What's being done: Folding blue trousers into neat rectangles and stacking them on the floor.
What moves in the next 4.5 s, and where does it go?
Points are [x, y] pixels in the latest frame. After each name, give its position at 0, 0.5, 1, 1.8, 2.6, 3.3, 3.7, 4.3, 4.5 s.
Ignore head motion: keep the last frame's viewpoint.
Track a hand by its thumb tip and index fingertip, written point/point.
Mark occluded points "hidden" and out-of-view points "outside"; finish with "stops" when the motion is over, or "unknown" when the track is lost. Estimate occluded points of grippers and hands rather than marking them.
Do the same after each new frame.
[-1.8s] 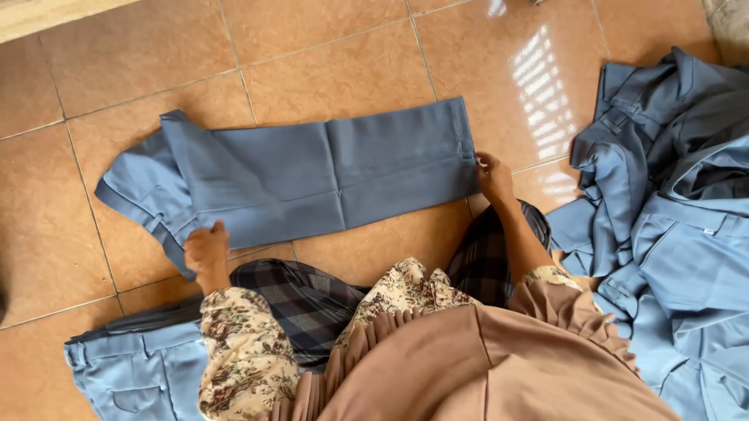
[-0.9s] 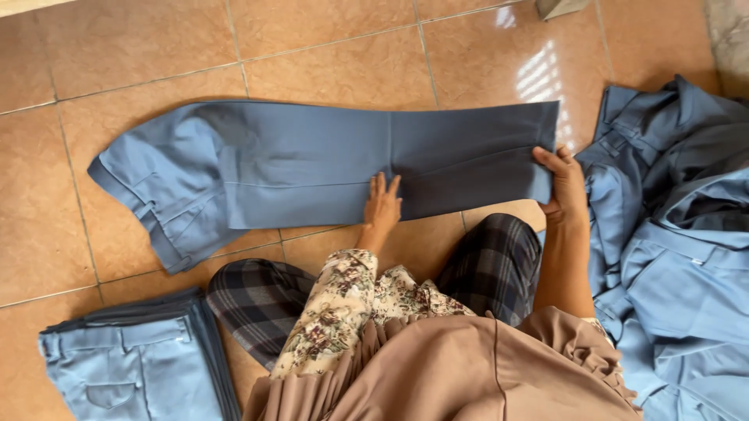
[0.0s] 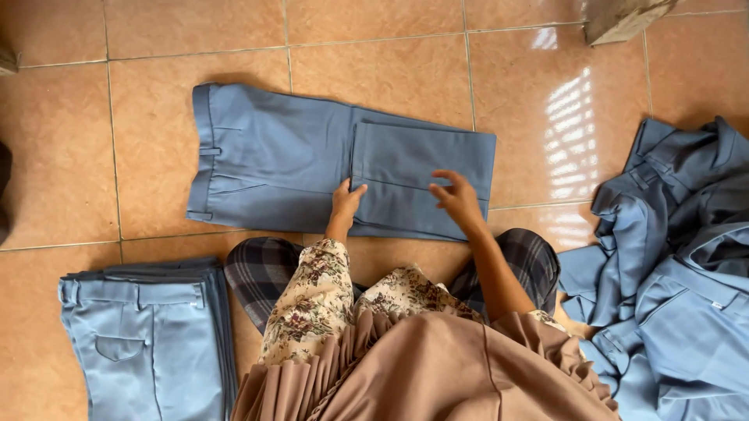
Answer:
blue trousers: [342, 164] [343, 162] [430, 167] [397, 167] [385, 161] [381, 161] [381, 155] [378, 164] [378, 172]
left hand: [366, 183]/[351, 178] [352, 200]/[352, 180] [449, 221]/[451, 198] [342, 190]/[336, 183] [353, 194]/[341, 174] [347, 195]/[339, 174] [349, 190]/[341, 170] [342, 194]/[333, 174] [339, 207]/[304, 187]
right hand: [431, 187]/[434, 175] [471, 199]/[484, 193] [543, 172]/[553, 149] [429, 201]/[428, 191] [369, 187]/[369, 166] [394, 140]/[397, 116] [404, 142]/[413, 119] [413, 196]/[425, 175] [415, 199]/[429, 177]

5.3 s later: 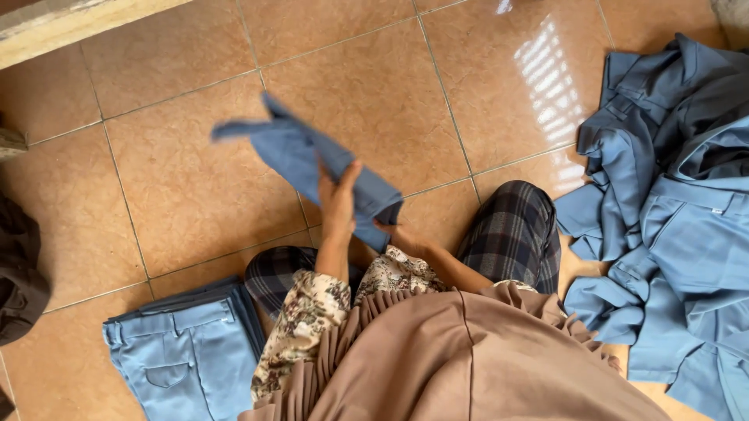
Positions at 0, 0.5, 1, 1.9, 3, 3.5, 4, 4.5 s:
blue trousers: [322, 170] [379, 160] [357, 182] [182, 386] [186, 392] stops
left hand: [363, 151]/[322, 146] [350, 220]/[358, 225] [336, 229]/[317, 225] outside outside outside [159, 369]/[128, 377] [259, 253]/[239, 244]
right hand: [369, 222]/[381, 206] [402, 211]/[391, 218] [438, 177]/[437, 181] [169, 359]/[166, 331] [193, 345]/[193, 335] [171, 386]/[136, 382] [184, 339]/[156, 323] [283, 242]/[271, 216]

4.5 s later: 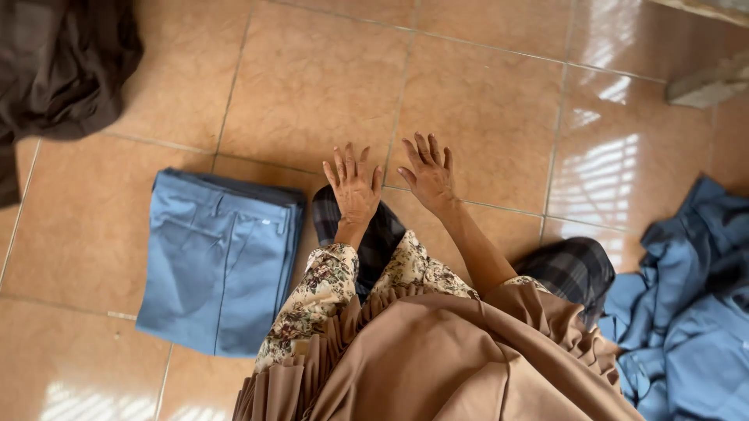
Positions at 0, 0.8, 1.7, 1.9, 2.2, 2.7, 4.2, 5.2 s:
blue trousers: [712, 339] [712, 339] outside outside outside outside outside [694, 362]
left hand: [379, 166]/[367, 147] [611, 237]/[625, 219] [745, 362]/outside [724, 342]/[726, 345] [658, 294]/[675, 300] [658, 292]/[666, 297] [668, 276]/[717, 289] [585, 214]/[599, 217]
right hand: [398, 169]/[404, 139] [606, 246]/[639, 238] outside [738, 375]/[745, 367] outside outside [704, 308]/[713, 313] [624, 297]/[627, 266]

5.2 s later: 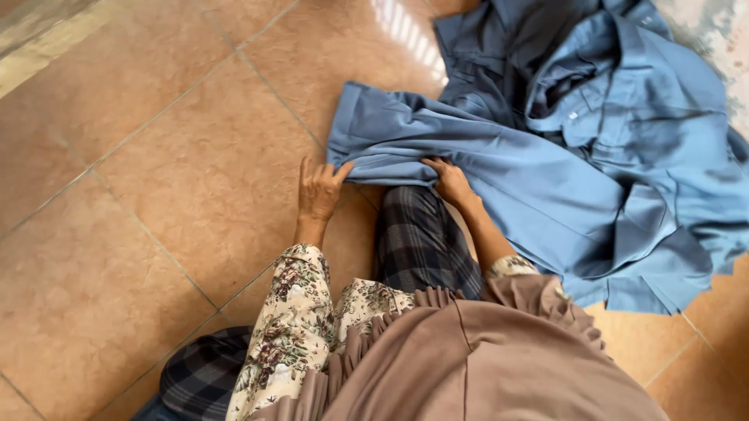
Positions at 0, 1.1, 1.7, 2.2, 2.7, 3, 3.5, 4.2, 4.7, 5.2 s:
blue trousers: [515, 181] [267, 208] [250, 229] [193, 278] [200, 288] [199, 285] [199, 283] [197, 278] [196, 282] [210, 266]
left hand: [340, 172]/[349, 164] [121, 360]/[86, 361] [215, 273]/[233, 281] [184, 356]/[139, 357] [285, 275]/[260, 266] [281, 279]/[260, 264] [278, 278]/[259, 262] [261, 279]/[259, 280] [275, 281]/[265, 270] [290, 263]/[273, 249]
right hand: [442, 181]/[420, 160] [298, 235]/[297, 233] [281, 258]/[270, 257] [305, 242]/[294, 239] [306, 202]/[294, 180] [363, 184]/[370, 185] [353, 146]/[355, 140] [382, 160]/[381, 156] [356, 167]/[371, 149] [366, 150]/[363, 129]

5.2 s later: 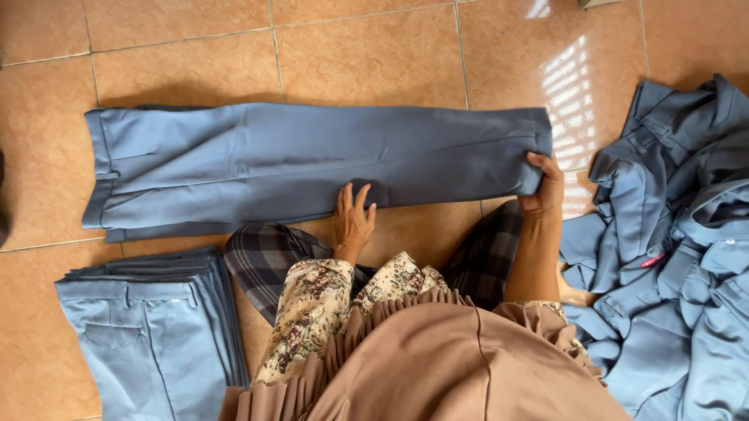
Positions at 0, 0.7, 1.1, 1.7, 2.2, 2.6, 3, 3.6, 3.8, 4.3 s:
blue trousers: [316, 164] [326, 164] [329, 163] [337, 163] [304, 167] [301, 162] [352, 153] [444, 142] [440, 140] [436, 141]
left hand: [372, 205]/[367, 185] [393, 210]/[388, 207] [398, 223]/[402, 202] [423, 178]/[430, 170] [330, 194]/[323, 185] [319, 197]/[321, 183] [379, 196]/[370, 171] [326, 187]/[326, 190] [320, 181]/[325, 182] [315, 192]/[282, 201]
right hand: [529, 160]/[538, 139] [543, 146]/[557, 154] [551, 146]/[569, 155] [473, 140]/[488, 137] [398, 181]/[396, 170] [442, 183]/[457, 168] [492, 159]/[494, 148] [570, 141]/[571, 143] [566, 140]/[565, 137] [565, 141]/[563, 131]

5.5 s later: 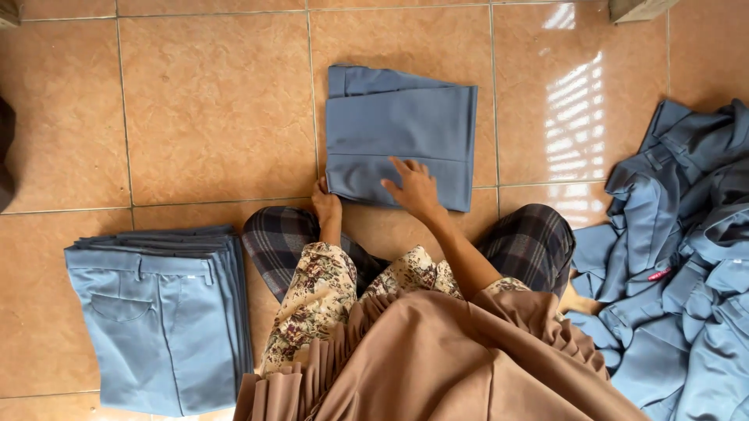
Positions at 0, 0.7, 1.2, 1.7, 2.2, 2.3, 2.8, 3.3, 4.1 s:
blue trousers: [400, 140] [372, 152] [400, 145] [405, 145] [407, 145] [410, 145] [400, 150] [384, 157] [116, 331]
left hand: [325, 177]/[324, 179] [344, 180]/[330, 164] [445, 144]/[435, 126] [408, 212]/[406, 230] [407, 210]/[398, 225] [408, 210]/[401, 224] [394, 208]/[380, 209] [359, 208]/[342, 194] [145, 399]/[125, 400]
right hand: [385, 183]/[391, 159] [424, 220]/[411, 177] [438, 198]/[439, 193] [456, 147]/[469, 145] [471, 142]/[479, 145] [458, 145]/[476, 141] [448, 163]/[448, 169] [447, 117]/[459, 120] [172, 277]/[185, 241]

